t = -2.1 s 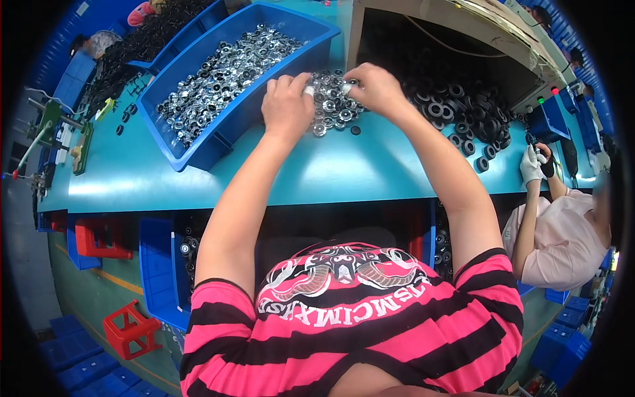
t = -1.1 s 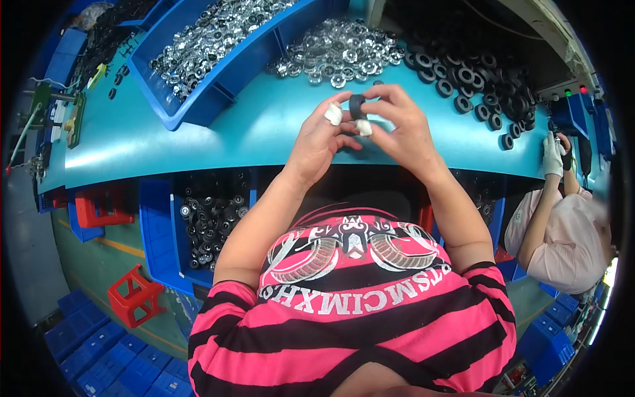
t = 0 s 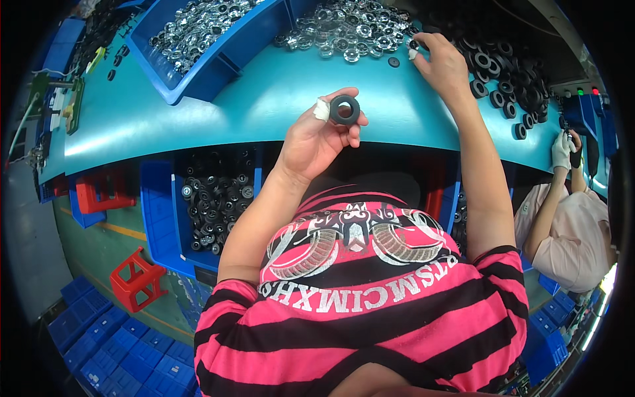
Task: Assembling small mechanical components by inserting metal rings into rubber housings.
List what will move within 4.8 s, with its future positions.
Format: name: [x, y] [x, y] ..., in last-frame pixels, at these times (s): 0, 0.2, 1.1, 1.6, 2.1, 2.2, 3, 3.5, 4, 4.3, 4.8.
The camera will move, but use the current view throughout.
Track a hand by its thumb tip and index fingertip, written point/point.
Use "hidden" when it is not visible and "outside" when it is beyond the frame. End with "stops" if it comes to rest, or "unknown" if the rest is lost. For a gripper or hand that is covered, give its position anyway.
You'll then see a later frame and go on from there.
chrome metal hub: [414, 45] [393, 77] [380, 114] [374, 119] [368, 120] [366, 121] [343, 124] [338, 117] [339, 112] [341, 109] [342, 107]
left hand: [316, 97]/[354, 92] [322, 99]/[352, 92] [363, 129]/[348, 96] [345, 116]/[355, 101] [348, 119]/[358, 103] [347, 118]/[357, 102] [346, 122]/[350, 110] [340, 114]/[344, 101] [341, 113]/[345, 98] [344, 109]/[347, 93] [347, 112]/[351, 95]
right hand: [416, 55]/[416, 39] [394, 90]/[393, 71] [385, 130]/[378, 104] [382, 136]/[373, 107] [372, 133]/[372, 110] [372, 133]/[372, 113] [355, 139]/[353, 119] [349, 131]/[346, 116] [353, 126]/[349, 110] [355, 122]/[351, 106] [357, 121]/[349, 103]

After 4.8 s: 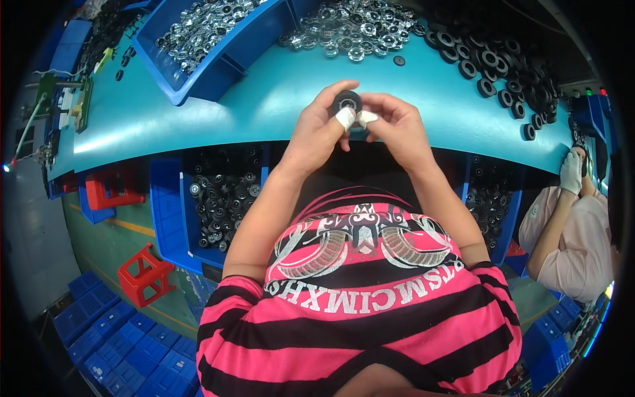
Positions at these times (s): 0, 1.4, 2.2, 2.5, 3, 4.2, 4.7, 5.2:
black rubber ring: hidden hidden hidden hidden hidden [351, 100] [341, 114] [336, 114]
left hand: [352, 111]/[356, 94] [349, 120]/[350, 86] [348, 125]/[353, 90] [352, 126]/[355, 92] [352, 133]/[345, 98] [352, 105]/[352, 82] [346, 130]/[342, 92] [335, 130]/[333, 99]
right hand: [363, 120]/[355, 102] [364, 105]/[353, 100] [354, 111]/[352, 104] [358, 105]/[353, 105] [355, 104]/[343, 100] [360, 113]/[348, 92] [399, 68]/[400, 48] [404, 65]/[405, 52]

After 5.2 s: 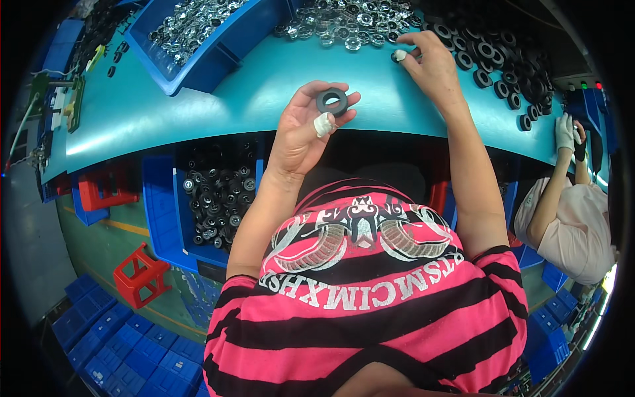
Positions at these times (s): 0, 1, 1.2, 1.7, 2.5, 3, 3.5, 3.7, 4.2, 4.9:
black rubber ring: [332, 102] [327, 102] [330, 102] [333, 103] [335, 102] [328, 102] [332, 103] [333, 97] [331, 94] [330, 88]
chrome metal hub: [393, 37] [387, 46] [379, 66] [364, 94] [343, 105] [328, 107] [332, 106] [331, 102] [331, 98] [330, 91]
left hand: [332, 117]/[329, 87] [296, 95]/[326, 87] [300, 93]/[330, 85] [305, 96]/[333, 86] [343, 110]/[342, 87] [335, 109]/[335, 88] [337, 110]/[336, 89] [338, 108]/[337, 82] [338, 96]/[335, 82] [336, 92]/[337, 74]
right hand: [400, 55]/[400, 42] [391, 60]/[392, 42] [384, 80]/[380, 57] [372, 102]/[360, 83] [356, 110]/[353, 98] [349, 111]/[342, 98] [346, 112]/[337, 96] [344, 110]/[336, 92] [342, 109]/[335, 86] [346, 100]/[338, 81]

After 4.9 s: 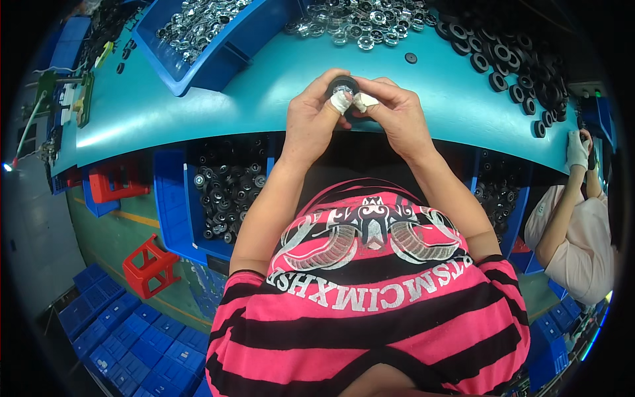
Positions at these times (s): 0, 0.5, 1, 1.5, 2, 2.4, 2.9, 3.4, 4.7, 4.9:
black rubber ring: [342, 88] [349, 85] [347, 85] [350, 85] [353, 84] [355, 83] [351, 80] [351, 82] [345, 82] [344, 81]
chrome metal hub: [342, 92] [350, 87] [348, 87] [351, 87] [353, 85] [356, 84] [352, 81] [352, 83] hidden hidden
left hand: [348, 94]/[349, 75] [359, 84]/[358, 71] [354, 87]/[356, 74] [358, 83]/[359, 74] [348, 93]/[351, 69] [356, 101]/[352, 68] [354, 98]/[348, 65] [352, 99]/[346, 70] [347, 83]/[351, 68] [350, 87]/[350, 65]
right hand: [358, 102]/[350, 81] [363, 101]/[358, 78] [361, 106]/[356, 81] [358, 104]/[358, 81] [362, 97]/[357, 76] [364, 91]/[353, 76] [356, 84]/[351, 73] [349, 83]/[347, 73] [359, 91]/[353, 73] [360, 90]/[353, 72]

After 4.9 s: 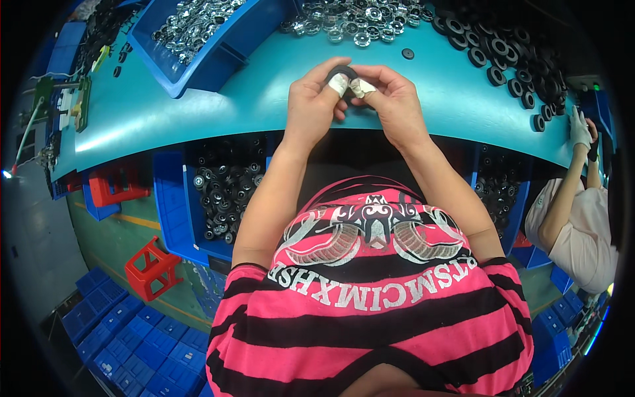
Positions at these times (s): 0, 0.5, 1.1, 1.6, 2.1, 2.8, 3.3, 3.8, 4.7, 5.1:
left hand: [347, 84]/[347, 62] [349, 100]/[345, 62] [347, 94]/[339, 63] [343, 87]/[345, 70] [337, 79]/[339, 66] [348, 94]/[337, 59] [357, 97]/[343, 71] [356, 102]/[349, 74] [307, 75]/[353, 80] [322, 76]/[341, 81]
right hand: [357, 87]/[351, 69] [350, 83]/[347, 70] [353, 84]/[343, 66] [360, 80]/[350, 69] [356, 91]/[344, 71] [361, 83]/[346, 67] [361, 84]/[346, 74] [359, 90]/[350, 71] [350, 107]/[343, 76] [348, 107]/[342, 74]

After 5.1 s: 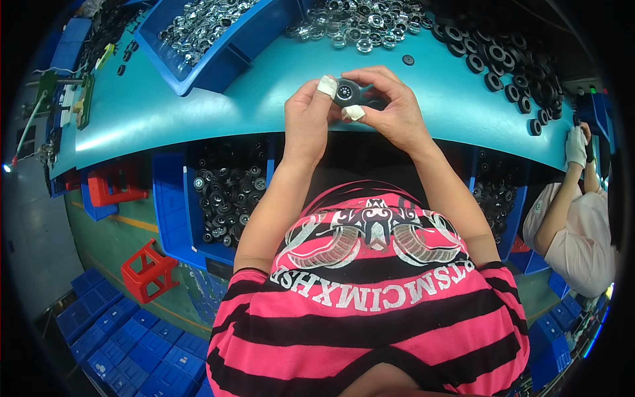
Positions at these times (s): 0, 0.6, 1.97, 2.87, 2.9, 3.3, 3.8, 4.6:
black rubber ring: [345, 93] [323, 113] hidden hidden hidden hidden hidden hidden
chrome metal hub: hidden hidden hidden [396, 71] [394, 74] [378, 95] [378, 94] [359, 97]
left hand: [326, 79]/[344, 85] [312, 113]/[317, 102] [333, 91]/[358, 81] [317, 95]/[337, 86] [316, 94]/[336, 88] [315, 88]/[340, 88] [315, 92]/[346, 81] [352, 98]/[355, 79]
right hand: [351, 110]/[346, 78] [363, 82]/[354, 73] [394, 56]/[392, 36] [396, 86]/[393, 62] [395, 89]/[391, 65] [384, 112]/[377, 87] [383, 113]/[379, 85] [369, 109]/[361, 90]

